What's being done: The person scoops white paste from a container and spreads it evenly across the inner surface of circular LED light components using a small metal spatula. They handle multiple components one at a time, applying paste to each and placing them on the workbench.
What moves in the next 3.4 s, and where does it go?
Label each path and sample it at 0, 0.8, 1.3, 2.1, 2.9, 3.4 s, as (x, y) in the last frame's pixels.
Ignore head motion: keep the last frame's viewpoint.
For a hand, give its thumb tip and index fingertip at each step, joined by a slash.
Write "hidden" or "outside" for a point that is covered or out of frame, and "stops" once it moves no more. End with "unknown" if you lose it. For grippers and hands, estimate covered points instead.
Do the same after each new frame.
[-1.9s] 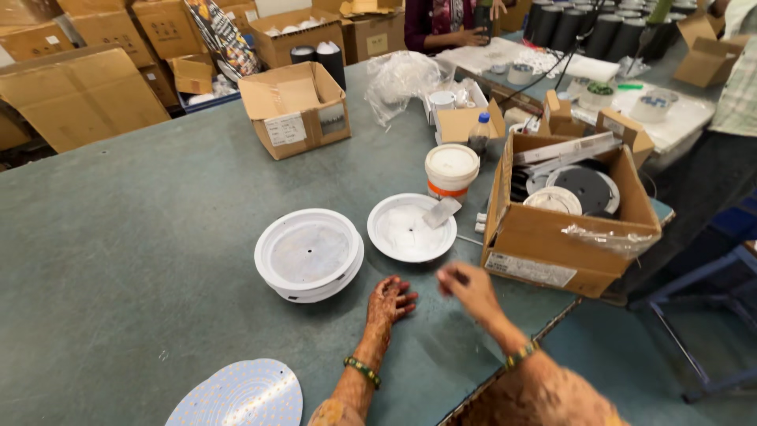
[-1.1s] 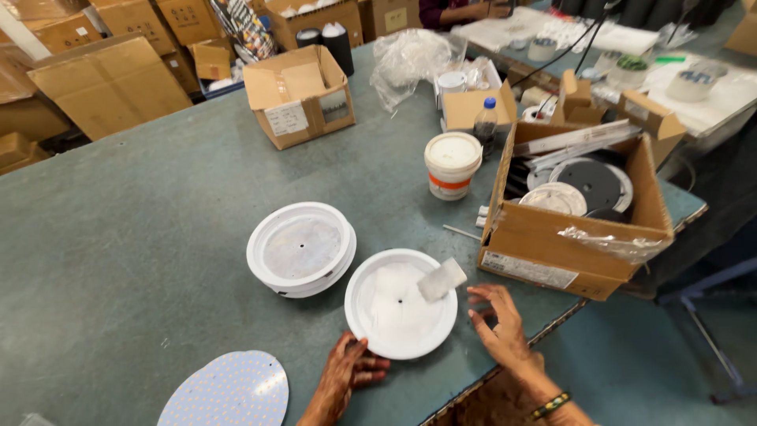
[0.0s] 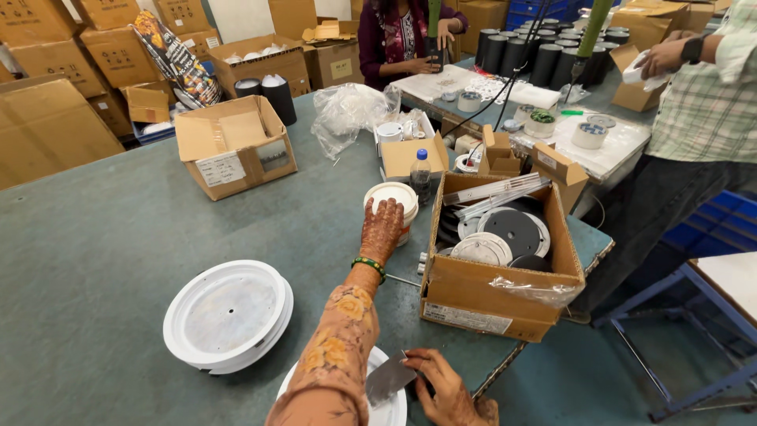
white paste tub with orange label: (392, 217) (350, 287) (344, 299) stops
round white tub lid: (390, 202) (349, 270) (343, 283) (348, 280) (266, 265) (99, 406)
left hand: (401, 213)/(403, 197) (326, 296)/(338, 285) (354, 318)/(350, 300) (351, 299)/(347, 288) (219, 290)/(238, 276) outside/(61, 408)

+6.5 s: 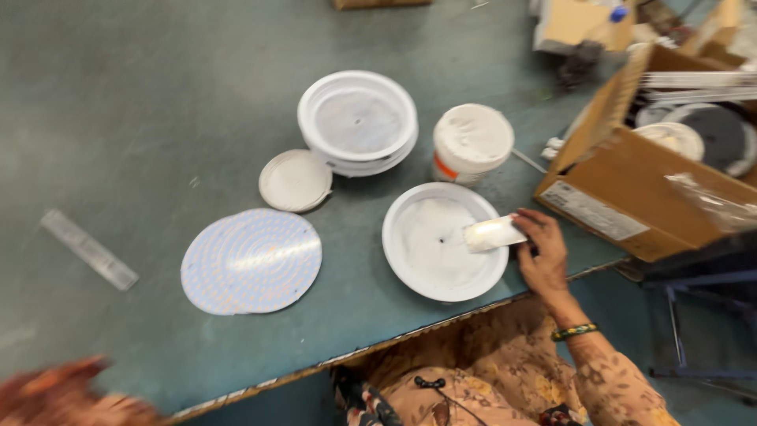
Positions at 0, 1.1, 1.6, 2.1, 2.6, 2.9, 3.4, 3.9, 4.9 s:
small metal spatula: (494, 233) (462, 245) (470, 226) (521, 231) (535, 231) (544, 166) (486, 118) (470, 102) (477, 139)
round LED board with metal back: (267, 259) (267, 259) (267, 259) (276, 245) (145, 222) (289, 165) (344, 169) (345, 171) (349, 173)
right hand: (523, 241)/(516, 219) (476, 256)/(462, 248) (490, 241)/(482, 229) (535, 238)/(532, 233) (551, 232)/(549, 224) (553, 172)/(552, 158) (494, 119)/(481, 115) (478, 97)/(478, 97) (493, 142)/(482, 140)

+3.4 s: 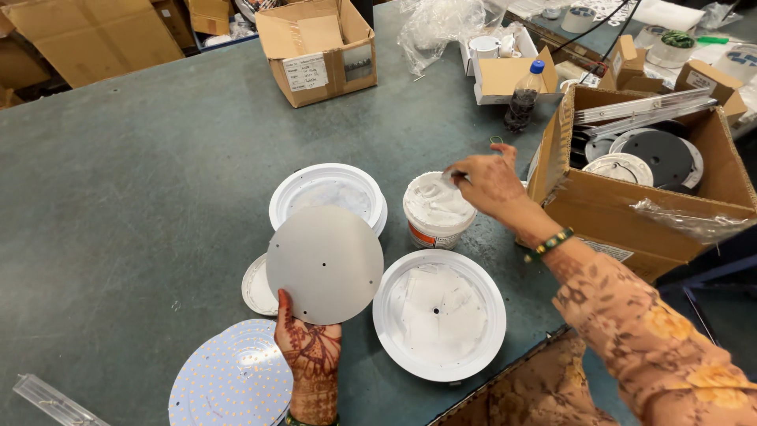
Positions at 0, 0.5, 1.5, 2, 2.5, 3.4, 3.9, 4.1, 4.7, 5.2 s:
small metal spatula: (453, 178) (435, 166) (449, 200) (444, 207) (477, 196) (462, 216) (370, 271) (357, 286) (399, 242) (383, 254)
round LED board with metal back: (324, 264) (326, 266) (330, 266) (341, 267) (356, 276) (385, 281) (380, 283) (377, 283) (387, 288) (386, 287)
left hand: (280, 291)/(296, 269) (280, 290)/(295, 268) (284, 290)/(301, 271) (287, 289)/(312, 268) (300, 293)/(334, 273) (333, 289)/(368, 271) (334, 290)/(375, 271) (324, 290)/(369, 271) (340, 299)/(380, 282) (345, 299)/(380, 281)
right hand: (461, 177)/(448, 176) (440, 161)/(440, 160) (466, 200)/(454, 200) (451, 210)/(442, 205) (480, 191)/(476, 187) (473, 221)/(463, 207) (393, 299)/(371, 282) (385, 318)/(362, 305) (425, 256)/(411, 241) (409, 270)/(396, 255)

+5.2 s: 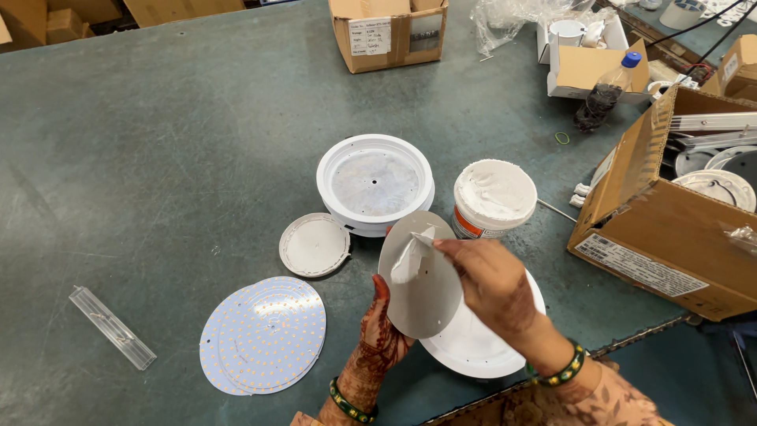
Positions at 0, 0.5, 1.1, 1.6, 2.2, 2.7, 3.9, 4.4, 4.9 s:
small metal spatula: (426, 240) (434, 233) (414, 235) (389, 253) (389, 271) (393, 294) (401, 246) (392, 251) (379, 266)
round LED board with metal back: (420, 275) (420, 272) (419, 269) (413, 269) (409, 268) (404, 268) (413, 273) (411, 273) (407, 272)
left hand: (375, 278)/(413, 266) (379, 272)/(419, 264) (379, 272)/(424, 264) (366, 275)/(416, 265) (349, 271)/(405, 259) (344, 266)/(395, 248) (359, 264)/(406, 253) (359, 264)/(403, 253) (340, 264)/(406, 252)
right hand: (450, 262)/(440, 244) (444, 243)/(440, 230) (424, 247)/(420, 232) (413, 280)/(398, 259) (415, 301)/(398, 279) (418, 326)/(401, 302) (434, 266)/(418, 248) (427, 264)/(407, 248) (411, 285)/(393, 272)

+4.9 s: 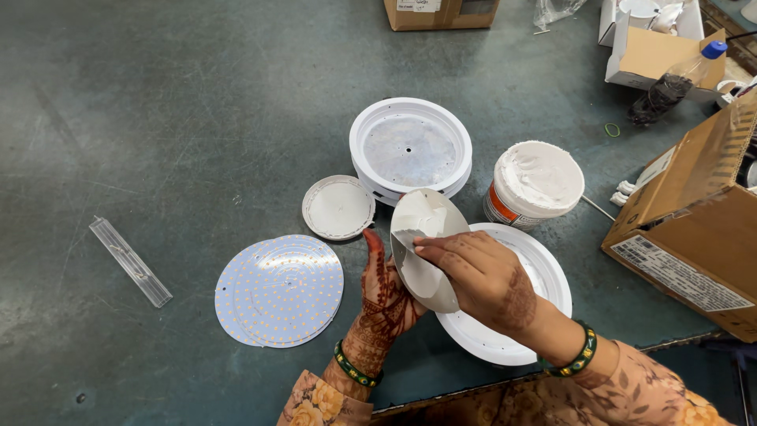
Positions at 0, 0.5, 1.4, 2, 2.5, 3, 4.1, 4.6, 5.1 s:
small metal spatula: (410, 240) (417, 258) (446, 296) (464, 265) (430, 237) (437, 274) (467, 222) (479, 231) (477, 242)
round LED board with metal back: (432, 250) (431, 250) (441, 257) (445, 260) (437, 255) (430, 251) (452, 262) (447, 264) (440, 259)
left hand: (363, 232)/(434, 230) (358, 231)/(430, 225) (373, 229)/(430, 223) (376, 231)/(431, 227) (378, 232)/(427, 227) (367, 227)/(420, 217) (383, 236)/(432, 233) (381, 234)/(424, 231) (374, 235)/(419, 226)
right hand: (441, 264)/(425, 249) (452, 285)/(432, 266) (487, 316)/(463, 311) (500, 284)/(489, 271) (459, 251)/(445, 238) (471, 290)/(454, 282) (502, 238)/(480, 233) (520, 248)/(494, 241) (508, 264)/(487, 253)

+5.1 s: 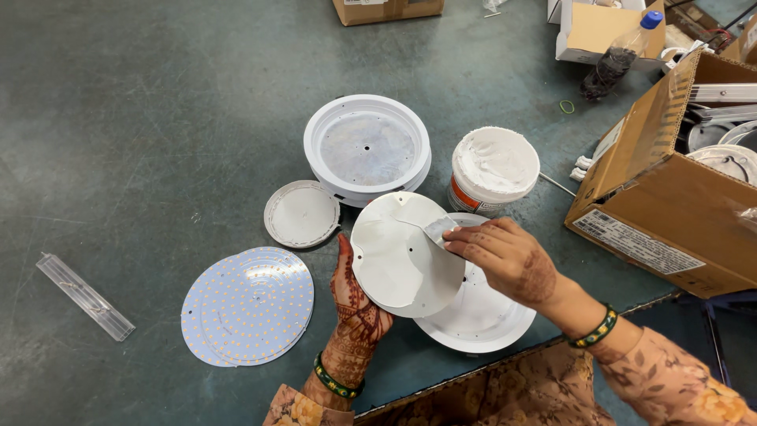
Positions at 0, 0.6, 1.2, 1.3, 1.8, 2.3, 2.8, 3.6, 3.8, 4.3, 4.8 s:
small metal spatula: (441, 232) (432, 260) (452, 251) (453, 221) (408, 223) (428, 234) (431, 261) (402, 244) (418, 250) (412, 256) (416, 265)
round LED board with metal back: (408, 253) (397, 243) (400, 244) (401, 247) (410, 249) (409, 249) (402, 248) stops
left hand: (339, 237)/(385, 223) (319, 236)/(369, 215) (327, 237)/(377, 219) (334, 240)/(383, 224) (345, 239)/(389, 227) (342, 236)/(388, 225) (336, 238)/(383, 224) stops
right hand: (473, 250)/(452, 243) (458, 281)/(447, 275) (481, 271)/(474, 258) (479, 248)/(469, 232) (453, 233)/(418, 232) (475, 246)/(440, 245) (457, 287)/(440, 275) (435, 263)/(411, 254) (448, 268)/(429, 259) (441, 275)/(424, 267) (444, 288)/(428, 281)

